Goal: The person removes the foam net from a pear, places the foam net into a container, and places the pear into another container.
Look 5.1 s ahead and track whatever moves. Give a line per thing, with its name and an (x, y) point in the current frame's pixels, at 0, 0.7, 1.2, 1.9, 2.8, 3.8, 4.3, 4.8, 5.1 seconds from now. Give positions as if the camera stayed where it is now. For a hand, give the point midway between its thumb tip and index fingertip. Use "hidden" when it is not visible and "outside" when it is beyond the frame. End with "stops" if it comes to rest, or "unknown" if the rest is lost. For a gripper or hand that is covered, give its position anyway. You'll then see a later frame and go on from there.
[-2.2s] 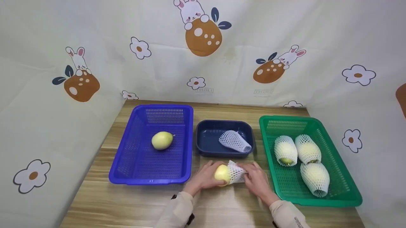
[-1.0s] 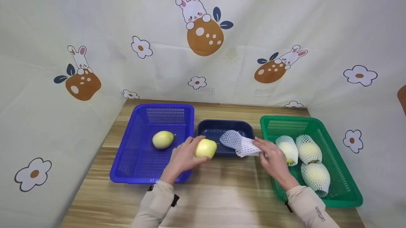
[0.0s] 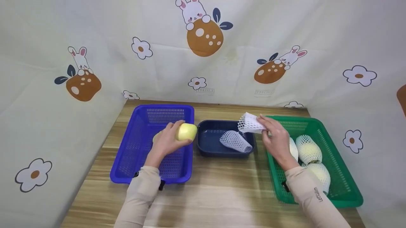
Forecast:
yellow pear: (187, 133) (178, 132) (176, 130) (179, 133) (177, 139) (177, 147) (177, 149) stops
white foam net: (251, 124) (247, 120) (246, 118) (239, 115) (232, 119) (226, 136) (219, 145) stops
left hand: (186, 133) (177, 132) (174, 132) (178, 135) (175, 141) (175, 146) (174, 147) stops
right hand: (259, 125) (256, 122) (253, 120) (245, 116) (237, 119) (229, 133) (222, 144) (221, 146) (220, 148)

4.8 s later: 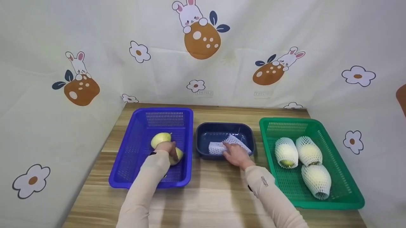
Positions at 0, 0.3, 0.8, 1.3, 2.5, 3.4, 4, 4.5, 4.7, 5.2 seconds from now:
yellow pear: (176, 155) (176, 155) (177, 157) (165, 161) stops
left hand: (173, 153) (173, 154) (173, 155) (174, 147) (202, 138) (201, 143) stops
right hand: (221, 149) (219, 151) (222, 147) (230, 140) (268, 131) (307, 146) (316, 160) (313, 167) (313, 168) (306, 173)

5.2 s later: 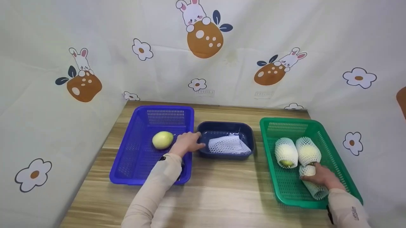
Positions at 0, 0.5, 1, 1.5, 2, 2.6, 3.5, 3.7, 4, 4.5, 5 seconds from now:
pear in white foam net: (314, 181) (314, 180) (314, 181) (316, 180) (318, 178) (318, 173) (313, 164) (312, 162) (310, 160) (304, 156) (294, 152)
right hand: (306, 173) (306, 175) (308, 175) (310, 174) (310, 171) (311, 165) (306, 155) (305, 154) (303, 152) (298, 148) (289, 145)

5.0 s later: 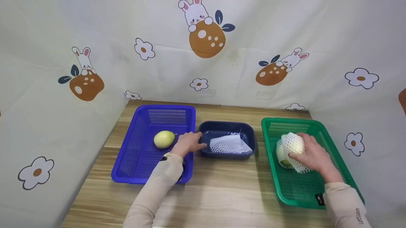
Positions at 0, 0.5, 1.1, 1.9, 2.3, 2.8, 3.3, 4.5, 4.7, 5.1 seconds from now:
pear in white foam net: (296, 152) (284, 150) (276, 149) (263, 150) (258, 151) (254, 152) (248, 153) (238, 159) (237, 160) (234, 162)
right hand: (291, 145) (278, 143) (270, 143) (258, 144) (253, 146) (248, 148) (243, 149) (233, 156) (231, 157) (228, 160)

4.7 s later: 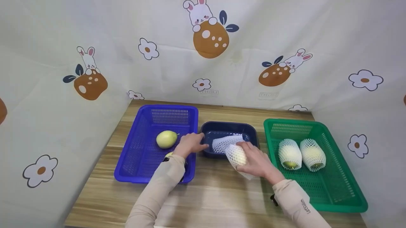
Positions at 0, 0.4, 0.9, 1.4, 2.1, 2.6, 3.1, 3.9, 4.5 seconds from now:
pear in white foam net: (240, 160) (237, 163) (233, 166) (230, 168) (229, 170) stops
right hand: (234, 157) (231, 160) (228, 164) (225, 167) (224, 169) stops

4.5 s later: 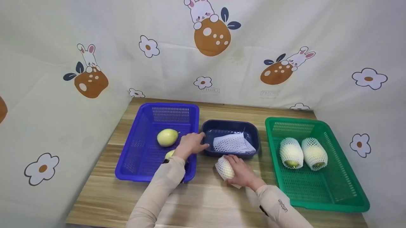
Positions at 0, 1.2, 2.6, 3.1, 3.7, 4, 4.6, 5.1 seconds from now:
left hand: (204, 142) (223, 163) (225, 169) (223, 168) (220, 169) (223, 171) stops
right hand: (223, 170) (229, 172) (229, 174) (232, 173) (234, 173) (235, 174) (237, 171) (238, 171)

